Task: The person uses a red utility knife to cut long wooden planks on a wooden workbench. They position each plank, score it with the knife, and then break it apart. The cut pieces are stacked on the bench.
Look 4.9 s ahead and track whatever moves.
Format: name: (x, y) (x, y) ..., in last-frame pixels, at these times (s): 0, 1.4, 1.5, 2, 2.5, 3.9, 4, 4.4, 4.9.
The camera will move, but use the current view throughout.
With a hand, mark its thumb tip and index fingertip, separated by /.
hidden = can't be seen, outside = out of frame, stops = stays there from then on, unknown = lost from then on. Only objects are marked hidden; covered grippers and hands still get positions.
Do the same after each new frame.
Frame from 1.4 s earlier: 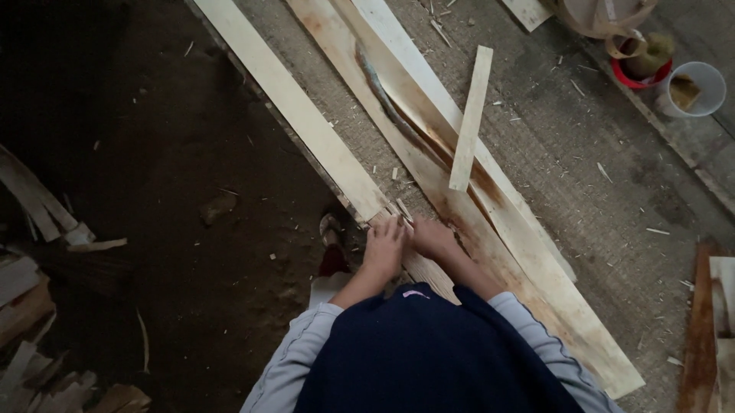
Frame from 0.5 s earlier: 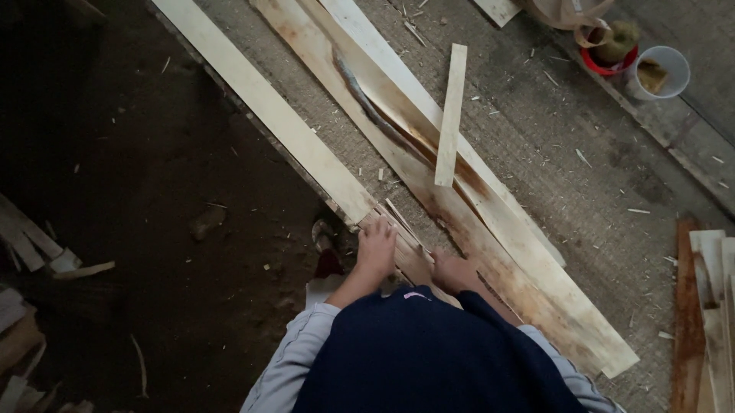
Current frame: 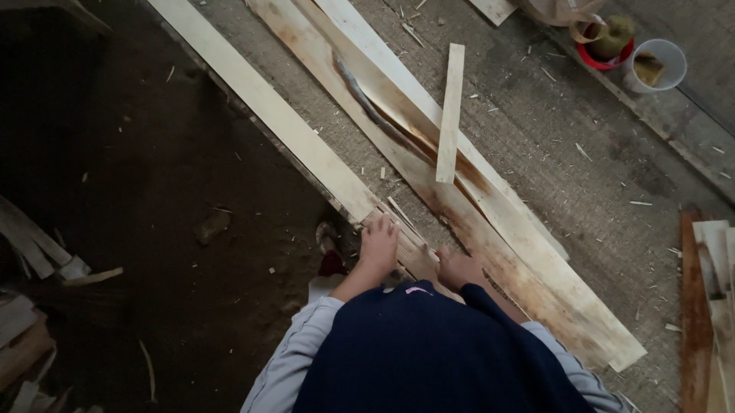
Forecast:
red utility knife: hidden (427, 247) (426, 246) (430, 254) hidden (414, 218) (408, 220) (406, 225) (412, 229)
left hand: (391, 252)/(397, 226) (390, 253)/(394, 226) (389, 253)/(394, 226) (390, 256)/(394, 226) (395, 254)/(394, 223) (384, 229)/(391, 221) (383, 231)/(388, 224) (383, 221)/(389, 216) (390, 217)/(385, 221)
right hand: (428, 262)/(446, 264) (418, 251)/(430, 253) (418, 250)/(428, 252) (427, 254)/(438, 257) (441, 271)/(445, 266) (405, 225)/(417, 223) stops

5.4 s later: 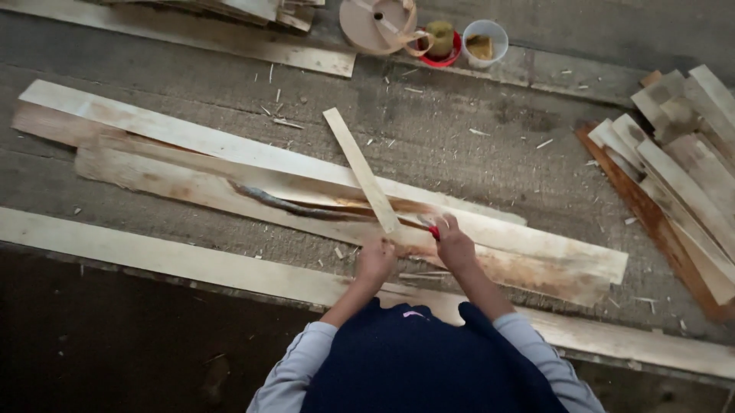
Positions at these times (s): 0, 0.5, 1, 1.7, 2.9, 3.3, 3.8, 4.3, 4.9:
red utility knife: (434, 232) (439, 200) (460, 176) (516, 188) (585, 255) (546, 255) stops
long pale wooden plank: (270, 156) (294, 168) (309, 152) (317, 111) (400, 166) (383, 161) (400, 182) stops
short narrow wooden strip: (362, 171) (338, 167) (332, 186) (311, 204) stops
stack of cut wooden pieces: (678, 184) (678, 184) (678, 184) (678, 184) (678, 184) (678, 184) (678, 184) (678, 184) (662, 197)
left hand: (387, 243)/(388, 244) (390, 229)/(385, 226) (384, 236)/(378, 237) (385, 204)/(360, 190) (505, 211)/(500, 218) (504, 211)/(484, 203) (558, 232)/(553, 225) (662, 251)/(631, 244) (687, 231)/(665, 228)
right hand: (435, 236)/(437, 219) (433, 206)/(435, 192) (456, 183)/(460, 185) (496, 185)/(502, 187) (573, 261)/(576, 253) (535, 264)/(541, 235) (588, 241)/(593, 227) (730, 232)/(734, 222) outside

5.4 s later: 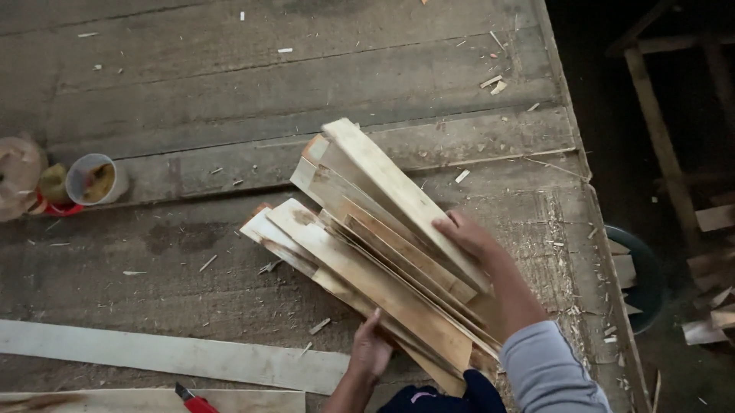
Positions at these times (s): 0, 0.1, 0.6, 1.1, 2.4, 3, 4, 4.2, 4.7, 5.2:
red utility knife: (200, 404) (200, 404) (200, 404) (200, 404) (200, 404) (200, 404) (181, 341) (176, 335) (153, 324) (116, 342)
long pale wooden plank: (103, 348) (103, 348) (103, 348) (103, 348) (103, 348) (103, 348) (27, 334) (21, 337) outside outside
stack of cut wooden pieces: (379, 252) (378, 252) (373, 273) (425, 353) (402, 327) (419, 305) stops
left hand: (380, 309)/(390, 302) (383, 308)/(392, 301) (398, 331)/(402, 315) outside (395, 405)/(389, 378) outside (140, 411)/(130, 378) (152, 407)/(141, 379) (149, 404)/(139, 375) (50, 387)/(65, 376)
right hand: (432, 222)/(438, 227) (424, 230)/(432, 233) (410, 280)/(405, 258) (419, 338)/(416, 324) (360, 304)/(370, 293) (240, 387)/(234, 381) (182, 367)/(187, 337) (172, 359)/(186, 338) (138, 338)/(151, 323) (103, 357)/(111, 341)

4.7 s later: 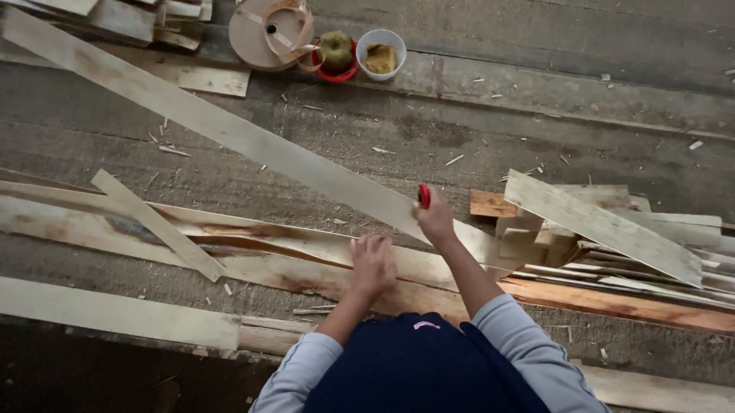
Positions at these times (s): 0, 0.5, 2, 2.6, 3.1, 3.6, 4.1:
red utility knife: (424, 196) (395, 202) (421, 206) (372, 206) (375, 205) (384, 205) (387, 205)
long pale wooden plank: (253, 142) (240, 180) (183, 185) (188, 184) stops
left hand: (391, 268)/(390, 240) (366, 218)/(352, 218) (302, 220)/(287, 212) (367, 229)/(327, 205) (374, 230)/(327, 204) (373, 232)/(330, 202) (373, 233)/(334, 198)
right hand: (413, 205)/(419, 196) (385, 211)/(391, 200) (416, 223)/(420, 211) (369, 213)/(372, 206) (381, 214)/(375, 204) (382, 212)/(386, 209) (387, 212)/(370, 194)

